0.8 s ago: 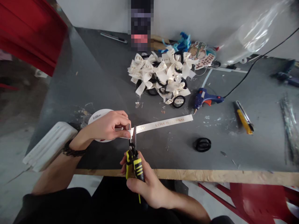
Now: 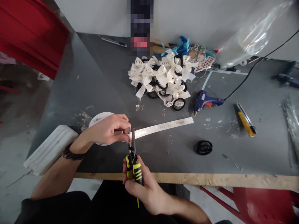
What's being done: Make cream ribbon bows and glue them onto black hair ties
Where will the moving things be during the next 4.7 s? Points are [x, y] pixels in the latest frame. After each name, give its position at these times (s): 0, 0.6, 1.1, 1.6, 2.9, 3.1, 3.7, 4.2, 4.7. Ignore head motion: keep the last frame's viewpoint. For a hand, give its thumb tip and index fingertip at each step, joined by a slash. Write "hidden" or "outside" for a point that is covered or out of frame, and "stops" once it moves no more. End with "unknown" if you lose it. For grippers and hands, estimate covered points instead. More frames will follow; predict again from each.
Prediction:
yellow and black scissors: [133, 164] [133, 164] [132, 163] [132, 163] [133, 164] [134, 165] [132, 167] [131, 169] [131, 170]
left hand: [132, 140]/[124, 139] [131, 141]/[128, 141] [132, 140]/[124, 141] [132, 139]/[125, 137] [132, 139]/[124, 139] [132, 140]/[127, 141] [129, 145]/[126, 144] [128, 149]/[125, 147] [128, 151]/[125, 147]
right hand: [124, 185]/[125, 171] [123, 188]/[125, 167] [122, 197]/[124, 167] [121, 196]/[121, 166] [122, 187]/[124, 165] [124, 188]/[125, 168] [122, 194]/[123, 171] [122, 197]/[122, 175] [118, 206]/[122, 175]

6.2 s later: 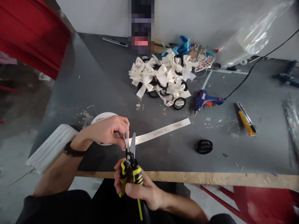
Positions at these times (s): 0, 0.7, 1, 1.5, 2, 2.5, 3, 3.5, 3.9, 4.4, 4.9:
yellow and black scissors: [131, 168] [132, 167] [134, 166] [134, 165] [132, 165] [131, 164] [132, 165] [131, 166] [131, 165] [133, 167] [141, 163]
right hand: [124, 193]/[117, 170] [121, 191]/[123, 175] [122, 186]/[125, 173] [126, 188]/[120, 160] [123, 187]/[118, 160] [120, 188]/[122, 167] [120, 179]/[124, 170] [124, 186]/[120, 167] [122, 185]/[122, 171] [124, 190]/[125, 167] [132, 179]/[129, 164]

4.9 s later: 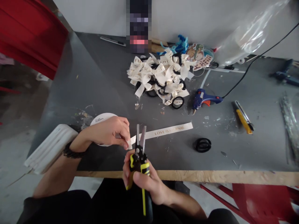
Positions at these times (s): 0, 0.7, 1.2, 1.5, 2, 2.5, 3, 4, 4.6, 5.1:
yellow and black scissors: [140, 162] [181, 130] [149, 113] [144, 109] [150, 110] stops
cream printed ribbon strip: [161, 132] [159, 132] [157, 134] [158, 134] [150, 133] [149, 111] [161, 112] [159, 105] [153, 117] [154, 123]
left hand: [130, 147]/[129, 148] [127, 154]/[129, 147] [127, 147]/[130, 151] [126, 142]/[129, 151] [123, 131]/[128, 129] [113, 105]/[121, 98] [151, 110]/[161, 106] [151, 103]/[148, 111] [135, 118]/[131, 123] [128, 127]/[123, 127]
right hand: [131, 178]/[128, 164] [175, 133]/[176, 113] [148, 123]/[145, 107] [139, 119]/[137, 105] [148, 137]/[146, 131] [167, 110]/[166, 113] [170, 110]/[166, 112] [171, 101]/[165, 107] [169, 117]/[170, 122] [182, 127]/[178, 132]

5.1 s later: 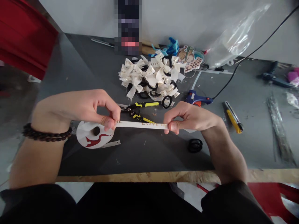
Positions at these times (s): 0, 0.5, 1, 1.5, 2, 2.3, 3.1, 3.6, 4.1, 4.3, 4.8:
cream printed ribbon strip: [142, 125] [149, 108] [141, 111] [146, 110] [146, 111] [141, 104] [151, 119] [149, 115] [150, 116] [148, 116] [152, 116]
left hand: [116, 130]/[112, 130] [128, 111]/[124, 117] [110, 111]/[103, 110] [123, 110]/[123, 111] [117, 119]/[117, 120] [117, 107]/[104, 112] [154, 119]/[149, 119] [152, 111]/[150, 108] [154, 116]/[150, 114] [152, 114]/[149, 111] [154, 116]/[151, 113]
right hand: [169, 129]/[167, 134] [174, 116]/[173, 123] [170, 119]/[168, 120] [169, 113]/[170, 115] [175, 111]/[174, 113] [166, 102]/[166, 109] [158, 110]/[155, 109] [156, 110]/[156, 108] [153, 112]/[159, 109] [150, 116]/[159, 107] [153, 111]/[152, 106]

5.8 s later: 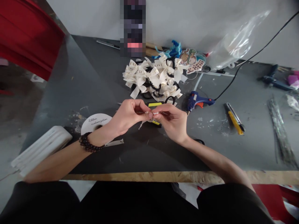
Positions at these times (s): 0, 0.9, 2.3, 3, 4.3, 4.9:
cream printed ribbon strip: [152, 116] [158, 116] [151, 115] [153, 113] [154, 102] [154, 107]
left hand: [157, 118]/[148, 114] [153, 125]/[155, 128] [155, 120]/[149, 114] [153, 114]/[144, 111] [152, 104]/[152, 100] [153, 109]/[149, 111]
right hand: [153, 115]/[153, 112] [153, 112]/[158, 109] [157, 114]/[156, 121] [165, 111]/[162, 114] [163, 103]/[165, 106] [154, 110]/[154, 109]

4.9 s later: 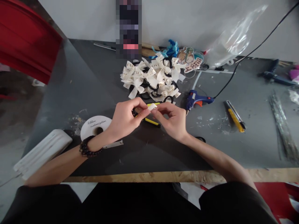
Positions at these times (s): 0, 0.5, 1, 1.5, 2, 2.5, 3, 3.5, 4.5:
cream printed ribbon strip: [152, 108] [147, 107] [146, 114] [148, 109] [153, 109] [152, 106] [151, 107] stops
left hand: [150, 110]/[147, 112] [142, 104]/[140, 105] [150, 119]/[148, 109] [152, 113]/[148, 105] [150, 107]/[144, 96] [154, 116]/[147, 107] [152, 118]/[145, 106] [155, 116]/[148, 112] [151, 111]/[150, 103]
right hand: [152, 111]/[152, 110] [151, 111]/[152, 113] [147, 118]/[148, 109] [151, 114]/[150, 112] [152, 109]/[153, 113] [154, 109]/[155, 110] [153, 109]/[153, 109] [151, 113]/[152, 113] [149, 114]/[149, 114]

